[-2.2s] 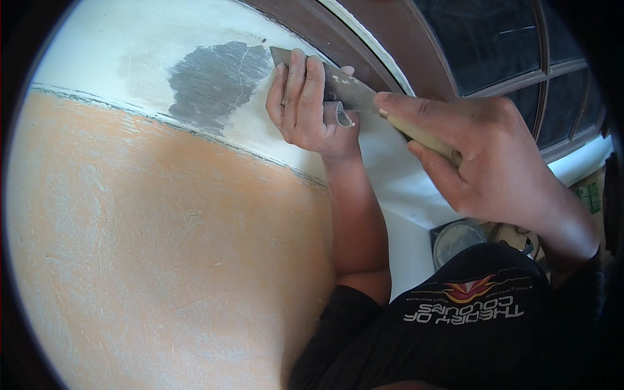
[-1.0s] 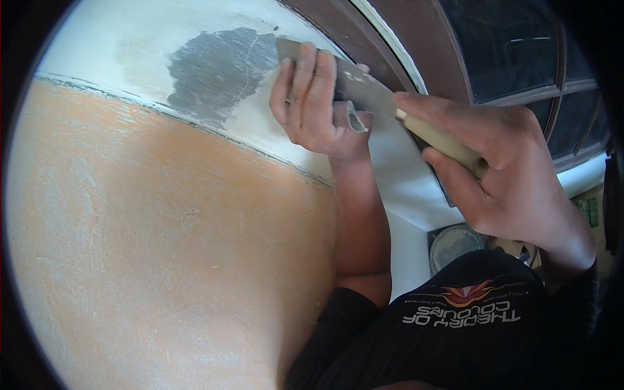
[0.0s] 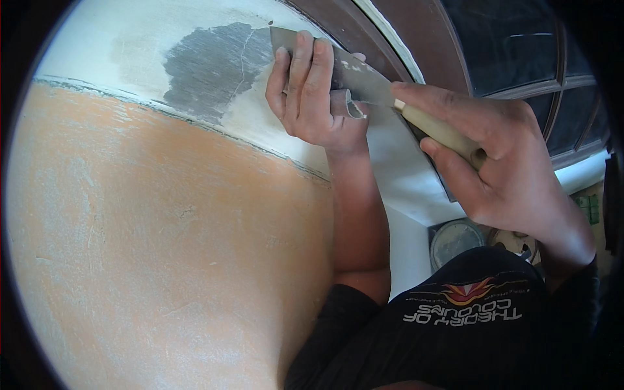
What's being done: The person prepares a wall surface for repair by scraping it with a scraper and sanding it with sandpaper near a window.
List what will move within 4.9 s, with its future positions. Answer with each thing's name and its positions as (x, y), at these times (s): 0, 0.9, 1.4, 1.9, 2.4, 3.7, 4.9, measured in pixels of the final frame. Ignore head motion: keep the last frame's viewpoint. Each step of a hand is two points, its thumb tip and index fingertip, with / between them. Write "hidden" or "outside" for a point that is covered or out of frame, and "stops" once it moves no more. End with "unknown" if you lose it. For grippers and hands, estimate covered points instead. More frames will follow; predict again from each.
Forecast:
metal scraper with cream handle: (371, 86) (376, 91) (373, 88) (370, 91) (371, 84) (370, 80) (389, 85)
folded piece of sandpaper: (345, 104) (352, 109) (347, 107) (346, 109) (347, 101) (344, 97) (362, 104)
left hand: (359, 62)/(336, 42) (373, 81)/(335, 46) (358, 61)/(330, 45) (361, 60)/(324, 48) (355, 56)/(329, 41) (353, 51)/(320, 39) (361, 57)/(339, 43)
right hand: (452, 142)/(408, 93) (450, 147)/(412, 99) (453, 145)/(413, 96) (452, 144)/(414, 101) (446, 140)/(411, 90) (448, 133)/(413, 89) (454, 139)/(422, 92)

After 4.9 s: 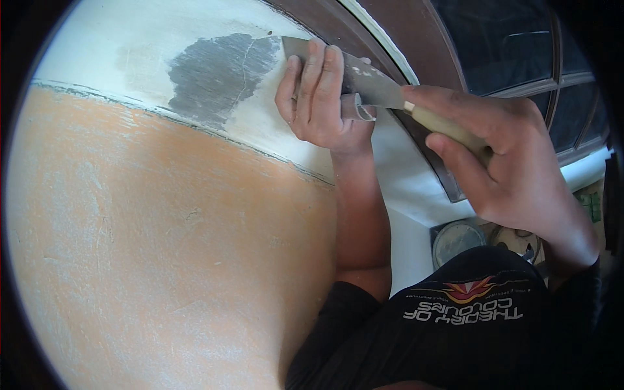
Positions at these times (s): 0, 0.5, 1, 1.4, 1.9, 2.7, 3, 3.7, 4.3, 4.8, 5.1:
metal scraper with cream handle: (380, 89) (382, 88) (375, 85) (368, 87) (484, 160) (460, 221) (463, 200) (469, 182) (451, 202) (473, 177) (470, 177)
folded piece of sandpaper: (356, 107) (356, 104) (350, 104) (343, 106) (400, 185) (428, 233) (362, 228) (266, 60) (286, 40) (274, 53) (302, 46)
left hand: (354, 61)/(330, 49) (368, 81)/(327, 45) (364, 82)/(329, 42) (345, 75)/(320, 46) (401, 118)/(381, 116) (443, 228)/(427, 214) (368, 216)/(360, 220) (262, 82)/(247, 51) (278, 64)/(276, 33) (276, 75)/(275, 48) (282, 66)/(266, 48)
right hand: (445, 139)/(411, 94) (447, 132)/(410, 87) (444, 129)/(409, 88) (436, 135)/(401, 94) (524, 213)/(518, 184) (498, 244)/(488, 222) (505, 218)/(492, 199) (509, 193)/(493, 177) (503, 213)/(484, 193) (513, 196)/(501, 177) (511, 194)/(497, 176)

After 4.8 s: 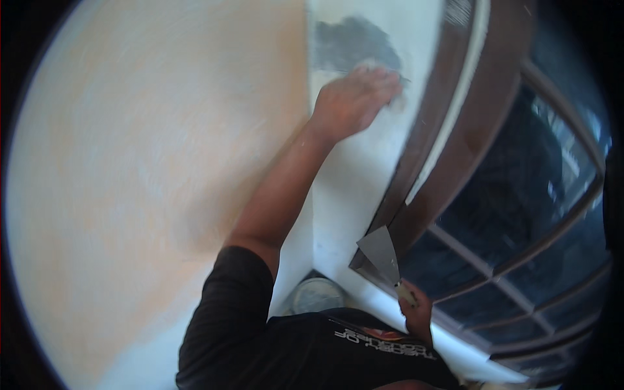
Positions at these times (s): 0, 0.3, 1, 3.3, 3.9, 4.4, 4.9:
metal scraper with cream handle: (386, 264) (384, 262) (367, 273) (384, 285) (381, 272) (427, 183) (431, 163)
folded piece of sandpaper: (396, 86) (407, 99) (275, 282) (333, 280) (323, 263) (336, 207) hidden
left hand: (379, 93)/(401, 86) (385, 91)/(394, 75) (282, 283)/(279, 274) (323, 275)/(320, 270) (312, 257)/(312, 248) (350, 192)/(352, 176) (421, 137)/(433, 128)
right hand: (398, 300)/(401, 283) (398, 298)/(400, 280) (388, 303)/(386, 289) (402, 311)/(401, 295) (407, 298)/(404, 279) (444, 240)/(448, 212) (440, 216)/(446, 181)

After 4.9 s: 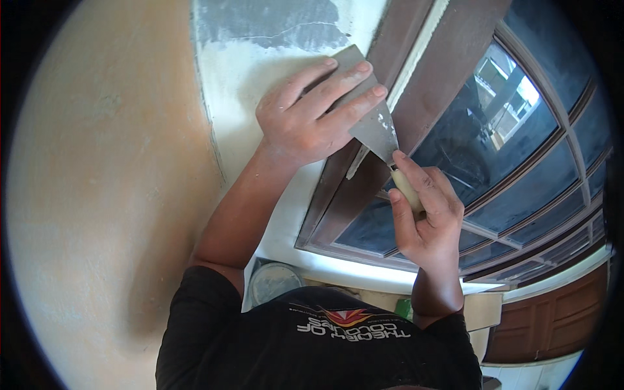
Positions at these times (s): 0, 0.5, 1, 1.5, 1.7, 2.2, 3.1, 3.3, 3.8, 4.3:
metal scraper with cream handle: (377, 133) (370, 128) (364, 127) (364, 125) (362, 126) (362, 127) (362, 124) (363, 123) (359, 122) (357, 116)
left hand: (357, 102)/(375, 89) (351, 95)/(371, 85) (350, 96)/(366, 81) (350, 95)/(368, 77) (346, 95)/(364, 78) (345, 98)/(366, 80) (340, 95)/(366, 78) (337, 93)/(366, 77) (346, 93)/(367, 74) (336, 88)/(362, 70)
right hand: (400, 191)/(403, 153) (394, 195)/(395, 156) (387, 199)/(390, 154) (385, 200)/(387, 153) (383, 202)/(386, 152) (380, 199)/(385, 151) (378, 195)/(384, 148) (377, 192)/(385, 147) (374, 191)/(384, 146) (372, 184)/(382, 140)

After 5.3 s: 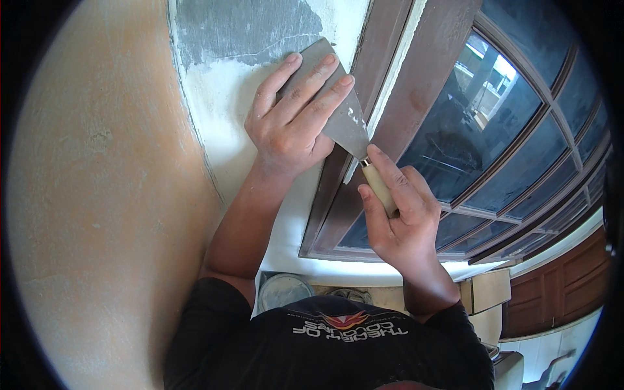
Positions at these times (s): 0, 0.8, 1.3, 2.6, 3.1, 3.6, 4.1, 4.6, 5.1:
left hand: (323, 99)/(348, 80) (324, 97)/(347, 78) (326, 98)/(348, 75) (323, 112)/(348, 81) (325, 110)/(350, 92) (336, 106)/(359, 97) (332, 101)/(357, 95) (325, 100)/(353, 90) (330, 99)/(354, 89)
right hand: (368, 189)/(374, 147) (374, 192)/(379, 147) (372, 194)/(378, 148) (370, 193)/(374, 150) (363, 201)/(371, 155) (366, 201)/(376, 156) (374, 201)/(378, 155) (367, 199)/(372, 154) (365, 199)/(371, 154)

